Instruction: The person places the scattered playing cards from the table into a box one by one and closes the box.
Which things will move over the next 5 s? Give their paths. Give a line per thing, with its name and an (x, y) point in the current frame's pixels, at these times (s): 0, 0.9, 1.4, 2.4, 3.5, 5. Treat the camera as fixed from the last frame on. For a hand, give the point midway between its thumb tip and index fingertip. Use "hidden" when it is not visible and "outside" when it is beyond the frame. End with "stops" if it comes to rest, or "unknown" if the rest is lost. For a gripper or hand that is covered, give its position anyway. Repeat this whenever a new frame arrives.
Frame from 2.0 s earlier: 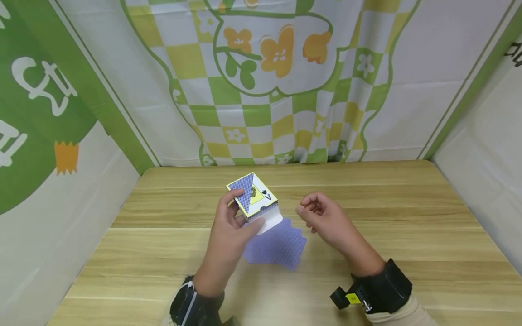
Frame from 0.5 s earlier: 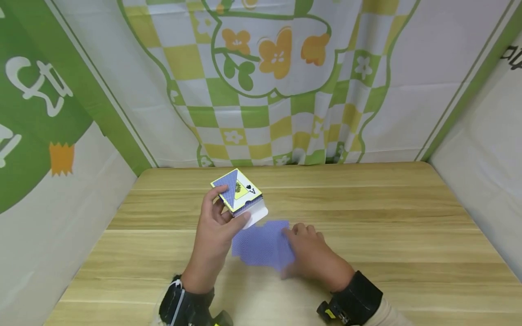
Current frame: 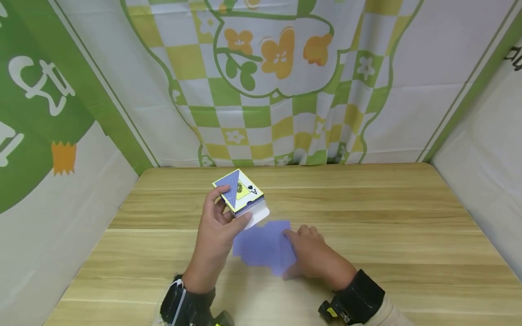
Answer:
playing card box: (239, 193) (245, 198) (241, 192) (243, 191) (254, 195) (242, 190)
blue-backed playing card: (286, 255) (297, 259) (293, 229) (274, 223) (269, 214) hidden
left hand: (232, 201) (239, 205) (235, 200) (239, 200) (249, 205) (235, 198)
right hand: (277, 251) (288, 246) (289, 219) (275, 221) (274, 210) (263, 235)

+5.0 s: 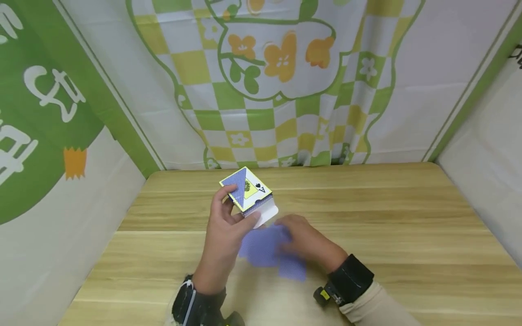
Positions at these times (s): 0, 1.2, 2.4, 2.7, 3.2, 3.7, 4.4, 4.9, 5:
playing card box: (247, 191) (245, 194) (251, 197) (250, 198) (253, 199) (256, 200) (262, 203) stops
blue-backed playing card: (276, 244) (269, 248) (315, 210) (300, 220) (280, 231) (275, 224) (272, 219) hidden hidden
left hand: (240, 199) (239, 202) (244, 205) (244, 206) (248, 210) (251, 210) (255, 211) stops
right hand: (268, 235) (257, 243) (311, 202) (300, 216) (282, 230) (277, 226) (277, 221) (283, 220) (284, 221)

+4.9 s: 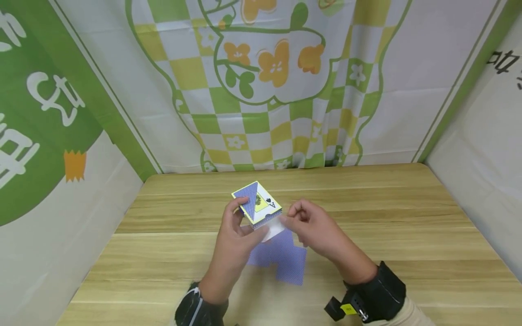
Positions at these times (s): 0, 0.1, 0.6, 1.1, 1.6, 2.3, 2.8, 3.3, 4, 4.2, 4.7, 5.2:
playing card box: (257, 204) (257, 205) (249, 205) (240, 209) stops
blue-backed playing card: (291, 265) (291, 265) (291, 265) (291, 265) (291, 265) (287, 262) (284, 278) (280, 310) (287, 239) (277, 238) (267, 245) (262, 243)
left hand: (251, 212) (250, 212) (244, 214) (235, 216) (230, 217) (231, 216) (231, 218) (234, 217) (229, 217) (229, 216) (230, 217) (233, 218)
right hand: (277, 218) (278, 220) (283, 228) (293, 236) (284, 249) (280, 257) (274, 272) (272, 309) (283, 239) (281, 231) (267, 239) (264, 234)

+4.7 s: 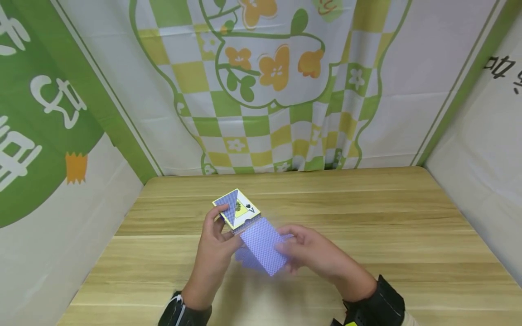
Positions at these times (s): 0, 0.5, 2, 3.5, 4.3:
blue-backed playing card: (268, 246) (263, 245) (255, 230) hidden hidden
right hand: (268, 241) (265, 236) (261, 218) (270, 238) (244, 259)

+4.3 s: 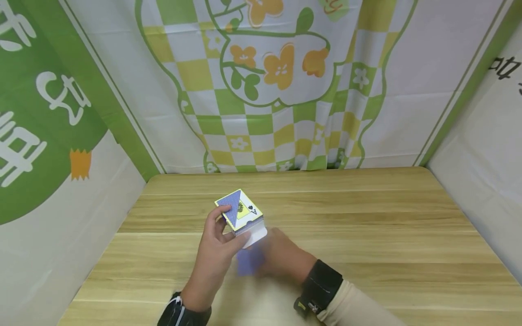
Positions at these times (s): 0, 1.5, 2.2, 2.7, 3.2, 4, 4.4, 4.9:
blue-backed playing card: hidden (261, 274) (263, 282) (274, 309) (287, 261) (279, 246) (272, 246) (266, 247)
right hand: (247, 258) (256, 269) (255, 273) (265, 298) (276, 255) (280, 239) (274, 242) (267, 244)

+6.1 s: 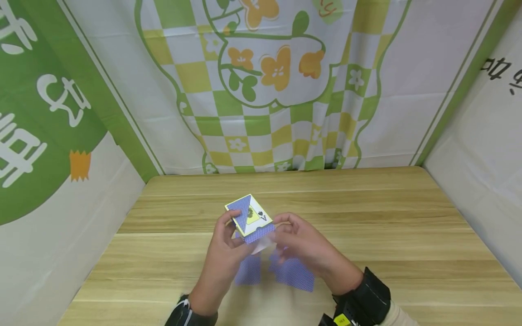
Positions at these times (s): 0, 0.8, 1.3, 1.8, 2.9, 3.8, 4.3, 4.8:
blue-backed playing card: (296, 275) (296, 275) (296, 275) (296, 275) (290, 273) (280, 283) (276, 287) (281, 297)
blue-backed playing card: (283, 261) (283, 261) (283, 261) (283, 261) (280, 263) (269, 275) stops
right hand: (264, 227) (269, 225) (284, 235) (303, 248) (275, 264) (264, 278) (262, 283) (265, 291)

